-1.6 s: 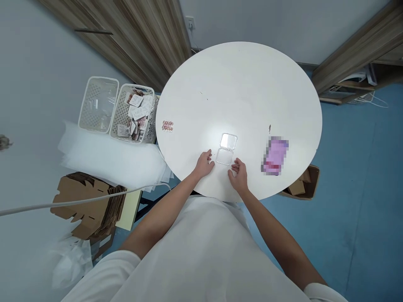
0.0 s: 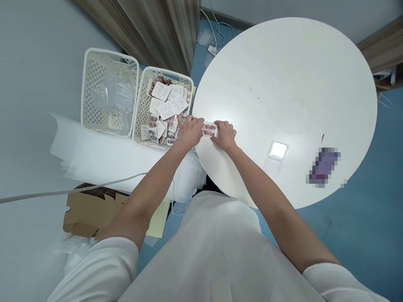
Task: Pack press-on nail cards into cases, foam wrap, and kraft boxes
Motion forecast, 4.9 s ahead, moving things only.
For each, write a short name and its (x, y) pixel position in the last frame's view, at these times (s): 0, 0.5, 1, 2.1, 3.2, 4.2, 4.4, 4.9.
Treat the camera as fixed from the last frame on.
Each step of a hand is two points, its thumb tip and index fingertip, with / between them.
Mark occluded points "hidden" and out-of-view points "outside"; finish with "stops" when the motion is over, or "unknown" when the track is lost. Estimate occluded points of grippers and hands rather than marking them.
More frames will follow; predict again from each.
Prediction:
clear plastic hinged case: (275, 159) (275, 159) (275, 159) (275, 159) (279, 170) (294, 195) (290, 204) (285, 205)
card of red press-on nails: (209, 129) (219, 135) (262, 167) (270, 166) (277, 175) (288, 202) (288, 205) (284, 204)
left hand: (203, 134)/(205, 124) (214, 144)/(214, 127) (254, 174)/(260, 158) (263, 173)/(269, 159) (272, 180)/(268, 170) (279, 207)/(274, 189) (277, 207)/(273, 190) (275, 208)/(269, 191)
right hand: (212, 137)/(214, 125) (221, 144)/(227, 125) (264, 176)/(272, 159) (272, 175)/(277, 160) (284, 180)/(282, 167) (310, 200)/(304, 189) (310, 208)/(303, 198) (304, 211)/(300, 197)

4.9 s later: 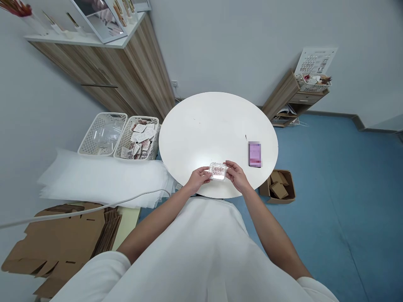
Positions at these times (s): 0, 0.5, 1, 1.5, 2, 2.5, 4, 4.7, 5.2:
clear plastic hinged case: (218, 171) (223, 170) (227, 168) (217, 165) (185, 156) (171, 144) (171, 140) stops
card of red press-on nails: (218, 171) (223, 170) (227, 169) (216, 166) (185, 156) (172, 145) (171, 141) stops
white foam wrap sheet: (107, 179) (107, 179) (107, 179) (107, 179) (107, 179) (107, 179) (107, 179) (107, 179) (99, 178)
left hand: (211, 174)/(210, 169) (217, 174)/(215, 167) (222, 173)/(217, 163) (214, 172)/(209, 162) (183, 163)/(180, 153) (170, 151)/(167, 143) (164, 193)/(154, 185) (128, 198)/(120, 191) (120, 196)/(127, 194)
right hand: (228, 169)/(226, 164) (230, 173)/(232, 171) (233, 173)/(235, 166) (222, 174)/(221, 165) (190, 163)/(190, 152) (174, 150)/(175, 142) (181, 179)/(174, 174) (140, 192)/(132, 191) (135, 192)/(129, 186)

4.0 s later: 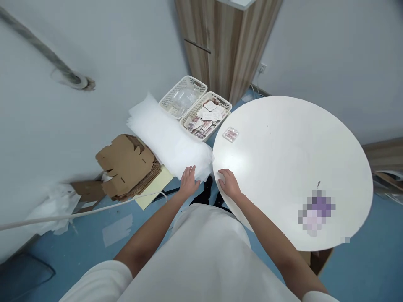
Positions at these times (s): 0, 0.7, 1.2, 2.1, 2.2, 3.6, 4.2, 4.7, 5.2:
clear plastic hinged case: (231, 134) (231, 134) (231, 134) (231, 134) (231, 134) (231, 134) (231, 134) (231, 134) (241, 144)
card of red press-on nails: (231, 134) (231, 134) (231, 134) (231, 134) (231, 134) (231, 134) (231, 134) (231, 134) (241, 144)
white foam wrap sheet: (170, 138) (170, 138) (165, 133) (172, 139) (202, 144) (261, 174) (257, 175) (263, 176) (263, 176)
left hand: (200, 179)/(196, 167) (173, 163)/(171, 153) (169, 157)/(173, 158) (181, 164)/(172, 156) (192, 162)/(184, 156) (251, 191)/(254, 180) (248, 185)/(250, 171) (224, 132)/(223, 130) unknown
right hand: (221, 180)/(218, 171) (184, 165)/(179, 160) (179, 161)/(178, 153) (202, 146)/(200, 142) (223, 154)/(219, 150) (269, 211)/(273, 200) (265, 200)/(272, 191) (236, 148)/(240, 139) (241, 154)/(245, 146)

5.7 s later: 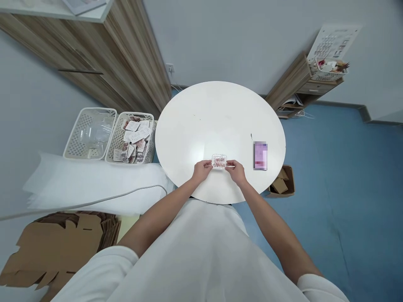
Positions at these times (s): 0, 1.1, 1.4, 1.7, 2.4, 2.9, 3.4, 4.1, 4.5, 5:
clear plastic hinged case: (219, 162) (219, 174) (219, 174) (219, 174) (220, 174) (219, 174) hidden hidden hidden hidden
card of red press-on nails: (219, 162) (219, 175) (219, 175) (219, 175) (220, 174) hidden hidden hidden hidden hidden
white foam wrap sheet: (220, 155) (217, 156) (218, 155) (218, 156) (217, 157) (217, 157) (217, 166) (218, 161) (217, 159) (218, 163)
left hand: (211, 167)/(211, 162) (208, 189)/(208, 188) (210, 190)/(209, 187) (207, 180)/(209, 182) (213, 185)/(219, 179) (216, 184)/(218, 179) (218, 191)/(219, 187) (217, 178)/(217, 177) (218, 173)/(216, 168) (218, 174)/(219, 162)
right hand: (226, 168)/(226, 163) (230, 190)/(229, 187) (232, 186)/(231, 188) (233, 182)/(233, 183) (230, 176)/(230, 177) (223, 184)/(221, 176) (226, 191)/(224, 187) (225, 177)/(225, 175) (224, 170)/(223, 167) (225, 173)/(222, 169)

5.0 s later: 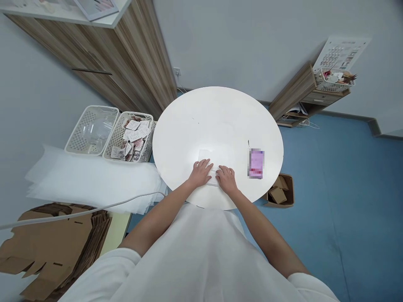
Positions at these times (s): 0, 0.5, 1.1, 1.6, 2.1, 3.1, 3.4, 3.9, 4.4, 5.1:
left hand: (211, 178)/(213, 167) (208, 188)/(212, 176) (208, 189)/(212, 180) (213, 194)/(217, 180) (213, 195)/(217, 181) (210, 195)/(213, 188) (205, 189)/(198, 177) (206, 178)/(197, 173) (214, 189)/(215, 179) (211, 188)/(215, 175)
right hand: (218, 178)/(216, 173) (217, 186)/(216, 179) (216, 190)/(215, 183) (226, 192)/(229, 188) unknown

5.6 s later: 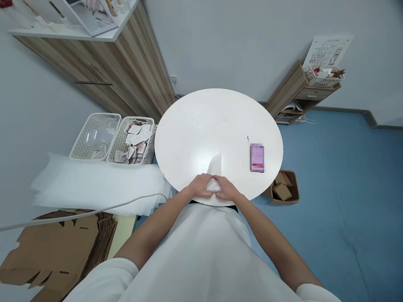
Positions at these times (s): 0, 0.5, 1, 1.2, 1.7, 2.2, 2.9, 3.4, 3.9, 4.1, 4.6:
white foam wrap sheet: (214, 176) (212, 175) (211, 173) (212, 173) (212, 174) (210, 173) (169, 142) stops
left hand: (211, 193)/(214, 180) (209, 182)/(208, 178) (208, 178)/(203, 177) (208, 179)/(203, 176) (206, 177)/(202, 174) (205, 184)/(205, 172) (165, 154)/(164, 143) (163, 153)/(161, 142) (164, 155)/(158, 143) (161, 157)/(156, 148) (152, 198)/(150, 191)
right hand: (217, 193)/(212, 177) (216, 181)/(215, 177) (216, 177)/(219, 174) (216, 177)/(221, 174) (219, 177)/(220, 172) (216, 182)/(215, 171) (175, 153)/(176, 142) (174, 154)/(175, 141) (178, 162)/(181, 147) (183, 165)/(184, 153) (181, 179)/(175, 178)

